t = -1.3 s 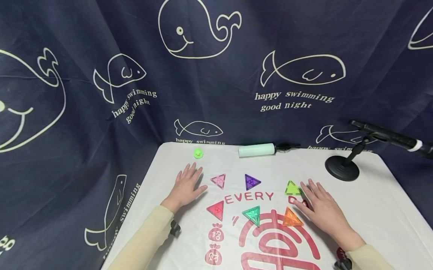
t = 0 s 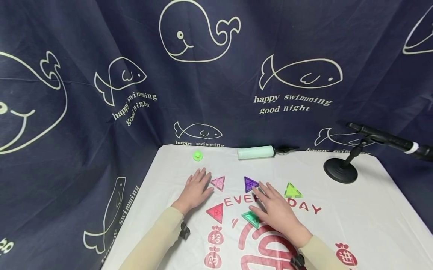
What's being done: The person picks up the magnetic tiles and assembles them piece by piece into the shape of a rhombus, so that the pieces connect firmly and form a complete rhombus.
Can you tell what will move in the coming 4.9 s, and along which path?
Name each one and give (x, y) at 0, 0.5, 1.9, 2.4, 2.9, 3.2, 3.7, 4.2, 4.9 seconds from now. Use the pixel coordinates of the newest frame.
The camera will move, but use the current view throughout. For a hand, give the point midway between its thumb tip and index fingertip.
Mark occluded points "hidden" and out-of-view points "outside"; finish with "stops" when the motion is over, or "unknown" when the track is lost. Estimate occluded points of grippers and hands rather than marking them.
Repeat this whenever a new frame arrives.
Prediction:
red triangular magnetic tile: (216, 212) (216, 212) (216, 212) (215, 212) (216, 211) (216, 209) (218, 206) (218, 201) (218, 194)
right hand: (256, 199) (236, 207) (222, 217) (223, 216) (223, 214) (225, 213) (226, 209) (225, 205) (226, 199)

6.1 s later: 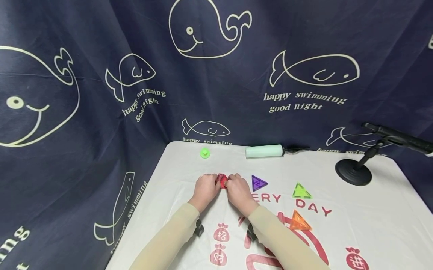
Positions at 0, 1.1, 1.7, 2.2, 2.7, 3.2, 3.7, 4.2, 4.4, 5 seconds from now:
purple triangular magnetic tile: (258, 183) (258, 183) (257, 183) (257, 183) (257, 183) (258, 183) (259, 184) (257, 183) (255, 183) (247, 183)
right hand: (232, 188) (231, 188) (250, 181) (265, 181) (266, 185) (267, 185) (267, 185) (266, 185) (264, 187) (255, 187)

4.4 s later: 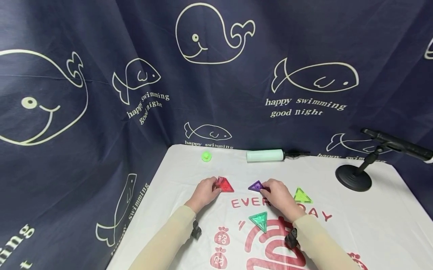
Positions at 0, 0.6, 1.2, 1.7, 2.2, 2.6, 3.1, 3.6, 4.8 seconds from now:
purple triangular magnetic tile: (256, 186) (248, 186) (244, 185) (239, 184) (235, 183) (232, 182) stops
right hand: (265, 190) (256, 190) (252, 191) (246, 191) (241, 191) (238, 191) stops

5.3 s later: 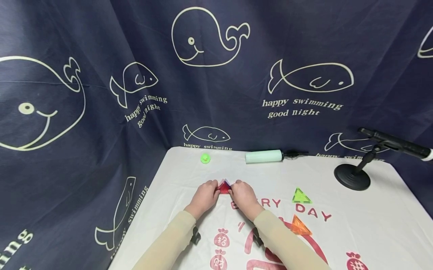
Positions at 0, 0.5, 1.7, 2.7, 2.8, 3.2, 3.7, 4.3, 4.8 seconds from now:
teal triangular magnetic tile: (253, 220) (253, 220) (262, 221) (260, 218) (259, 216) (257, 208) (258, 201) (259, 196) (260, 194)
lime green triangular magnetic tile: (300, 197) (300, 197) (301, 196) (297, 197) (295, 197) (289, 198) (283, 199) (274, 198) (269, 197)
left hand: (222, 191) (223, 191) (264, 224) (261, 220) (261, 218) (260, 209) (259, 204) stops
right hand: (236, 192) (239, 190) (303, 195) (303, 200) (302, 201) (295, 202) (289, 203) (279, 201) (274, 200)

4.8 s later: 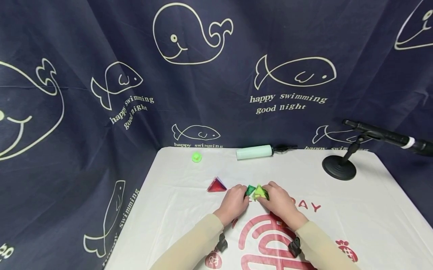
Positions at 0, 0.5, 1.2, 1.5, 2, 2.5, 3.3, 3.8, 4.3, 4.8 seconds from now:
orange triangular magnetic tile: (289, 221) (289, 221) (289, 221) (289, 221) (289, 221) (288, 219) (290, 218) (290, 215) (289, 208) (284, 202)
right hand: (265, 195) (263, 195) (263, 195) (268, 197) (286, 206) (295, 217) (295, 223) (296, 218) (298, 211) (293, 209)

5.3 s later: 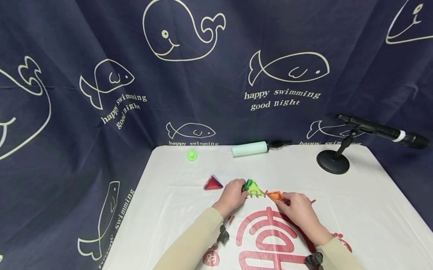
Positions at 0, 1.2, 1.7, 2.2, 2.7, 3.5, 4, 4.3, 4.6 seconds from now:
orange triangular magnetic tile: (275, 196) (261, 186) stops
left hand: (251, 190) (252, 191) (251, 192) (252, 193) (252, 193) (248, 184) (212, 168) (216, 175) (216, 179)
right hand: (283, 204) (267, 194) (265, 191) (265, 192) (265, 193) (262, 186) (263, 182) (259, 184) (260, 185)

